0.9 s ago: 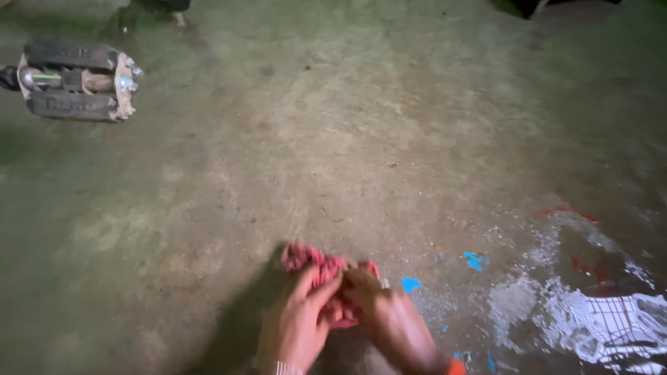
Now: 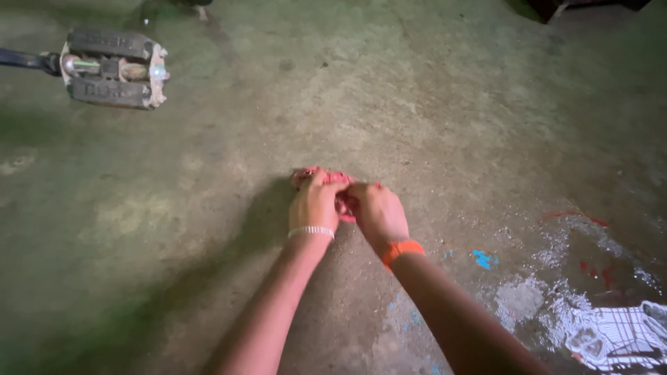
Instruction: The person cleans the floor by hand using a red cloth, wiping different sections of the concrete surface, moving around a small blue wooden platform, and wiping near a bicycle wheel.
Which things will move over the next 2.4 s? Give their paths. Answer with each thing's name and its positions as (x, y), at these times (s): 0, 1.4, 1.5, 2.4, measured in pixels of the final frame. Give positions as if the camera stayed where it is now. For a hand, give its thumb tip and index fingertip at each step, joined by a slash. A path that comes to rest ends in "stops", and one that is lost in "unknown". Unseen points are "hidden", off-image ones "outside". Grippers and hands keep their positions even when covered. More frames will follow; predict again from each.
red cloth: (337, 193) (559, 318) (568, 319) outside
left hand: (338, 194)/(348, 183) (569, 352)/(552, 308) (565, 329)/(560, 300) outside
right hand: (349, 199)/(343, 196) (579, 335)/(556, 310) (592, 334)/(567, 303) outside

